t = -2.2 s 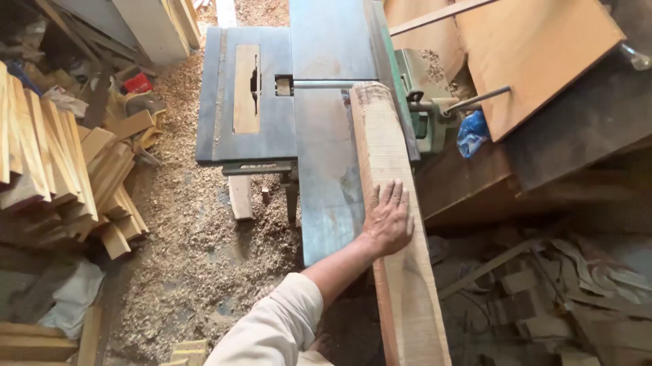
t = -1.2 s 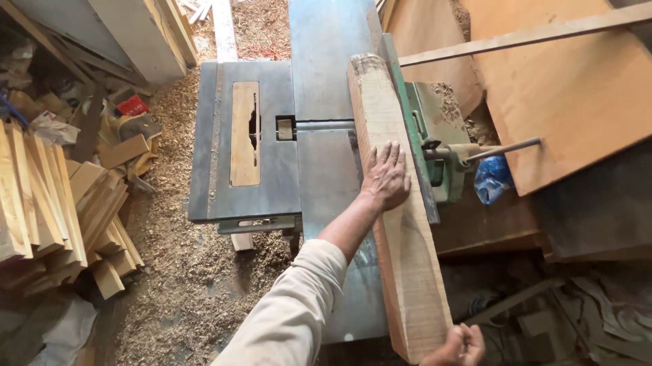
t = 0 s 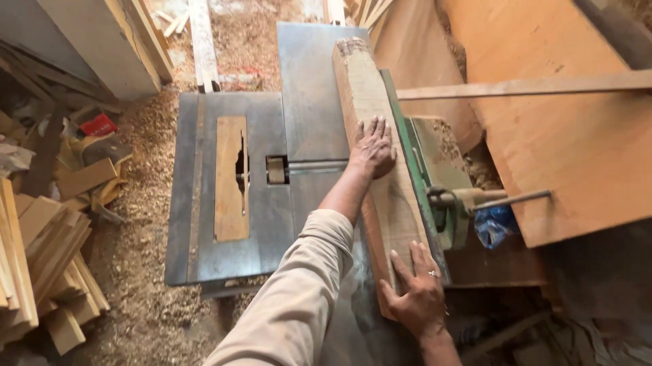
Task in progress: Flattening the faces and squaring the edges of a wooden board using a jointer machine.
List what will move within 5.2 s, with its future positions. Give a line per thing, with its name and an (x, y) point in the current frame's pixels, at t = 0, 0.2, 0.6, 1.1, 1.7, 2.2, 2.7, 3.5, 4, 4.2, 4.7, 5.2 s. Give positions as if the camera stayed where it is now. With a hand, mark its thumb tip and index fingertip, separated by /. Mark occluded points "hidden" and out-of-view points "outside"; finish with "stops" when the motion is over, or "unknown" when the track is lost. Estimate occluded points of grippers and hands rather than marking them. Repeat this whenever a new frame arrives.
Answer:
thick wooden board: (379, 168) (377, 152) (371, 130) (351, 104) (328, 72) (308, 37) (293, 15) hidden hidden (203, 200) (175, 265) (136, 301)
left hand: (393, 148)/(385, 123) (389, 133)/(382, 110) (391, 129)/(389, 106) (176, 168)/(163, 151) (170, 188)/(143, 182) (168, 185)/(142, 181) (170, 174)/(151, 174) unknown
right hand: (384, 282)/(394, 251) (380, 258)/(388, 229) (376, 232)/(383, 207) (356, 191)/(363, 168) (340, 148)/(348, 127) (323, 111)/(332, 90) (260, 81)/(286, 54) (304, 212)/(331, 198) (340, 198)/(358, 186) (403, 349)/(429, 362) (168, 359)/(173, 344) outside

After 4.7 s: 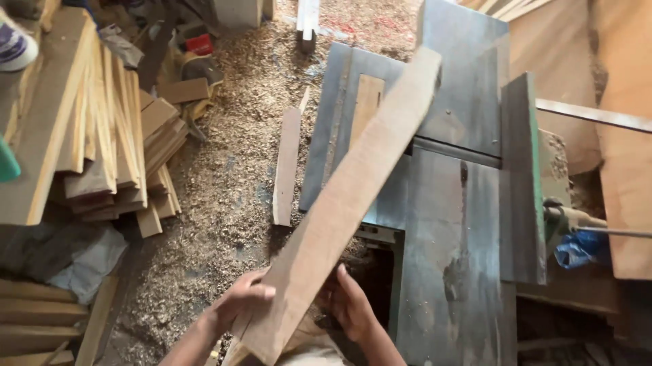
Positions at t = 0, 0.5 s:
thick wooden board: (346, 198) (317, 217)
left hand: (269, 289)/(287, 265) (185, 332)/(190, 260)
right hand: (339, 270)/(321, 260) (294, 263)/(267, 272)

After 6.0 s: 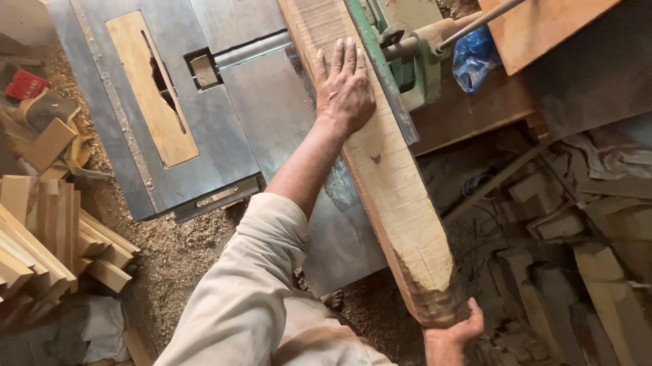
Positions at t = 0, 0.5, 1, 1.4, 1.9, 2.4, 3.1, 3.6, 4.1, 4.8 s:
thick wooden board: (369, 147) (365, 130) (362, 122) (354, 110) (350, 100) (343, 87) (339, 71) (334, 55) (329, 45) (322, 28)
left hand: (365, 77)/(356, 46) (361, 71)/(352, 36) (361, 69)/(353, 36) (356, 57)/(348, 24) (350, 46)/(343, 13) (340, 31)/outside (339, 14)/outside outside outside outside

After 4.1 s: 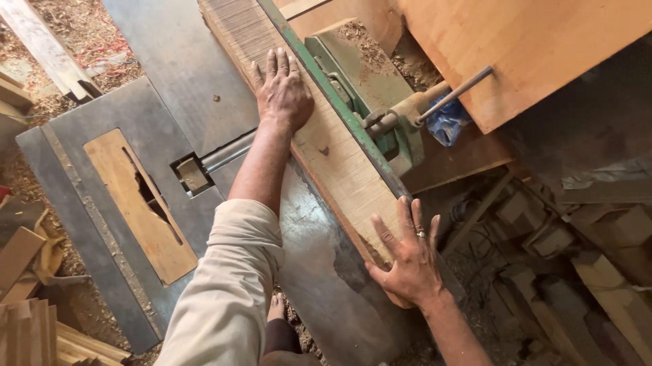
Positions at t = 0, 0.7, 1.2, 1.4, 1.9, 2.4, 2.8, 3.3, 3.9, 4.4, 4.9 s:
thick wooden board: (311, 134) (302, 120) (295, 111) (294, 107) (288, 98) (277, 84) (266, 59) (250, 58) (234, 84) (222, 67) (213, 58)
left hand: (298, 77)/(287, 54) (290, 64)/(279, 42) (283, 55)/(272, 31) (281, 53)/(270, 27) (276, 43)/(266, 19) (264, 30)/(254, 5) (253, 8)/outside (217, 16)/outside (95, 280)/(58, 279) (96, 276)/(58, 276) (99, 275)/(58, 276)
right hand: (368, 265)/(370, 214) (359, 252)/(360, 199) (352, 241)/(353, 187) (350, 238)/(351, 184) (343, 227)/(344, 173) (333, 211)/(333, 157) (323, 188)/(320, 132) (314, 182)/(310, 126) (294, 186)/(291, 131) (288, 174)/(285, 118) (279, 162)/(276, 105)

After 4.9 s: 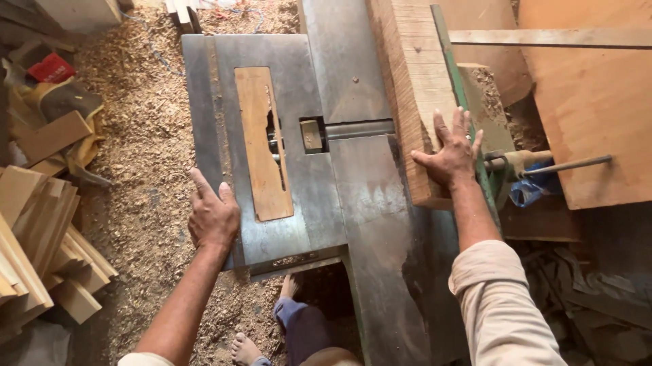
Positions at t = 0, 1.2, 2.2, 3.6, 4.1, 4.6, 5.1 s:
thick wooden board: (411, 49) (400, 5) outside outside outside (268, 158) (289, 238)
left hand: (222, 183)/(186, 167) (223, 178)/(188, 163) (224, 176)/(188, 160) (231, 178)/(194, 162) (214, 173)/(209, 164) (291, 282)/(311, 288) outside/(280, 365)
right hand: (412, 155)/(435, 109) (402, 111)/(425, 64) (394, 77)/(416, 29) (345, 33)/outside (259, 55)/(289, 18) (250, 305)/(290, 257) unknown

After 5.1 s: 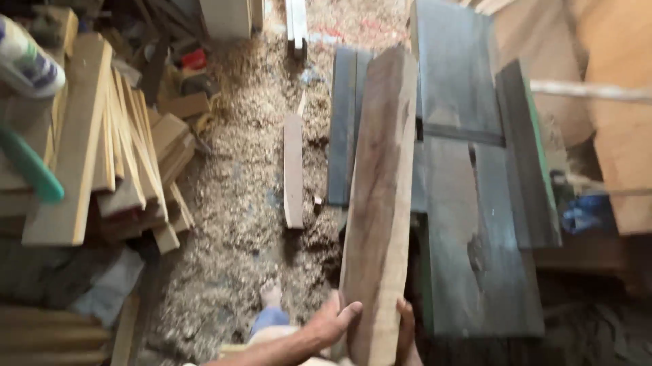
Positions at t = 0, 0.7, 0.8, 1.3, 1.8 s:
thick wooden board: (380, 198) (385, 234) (385, 224) (400, 196) (423, 202)
left hand: (359, 307)/(345, 305) outside/(363, 350) (367, 358)/(363, 342) (407, 300)/(385, 296) (420, 256)/(407, 248)

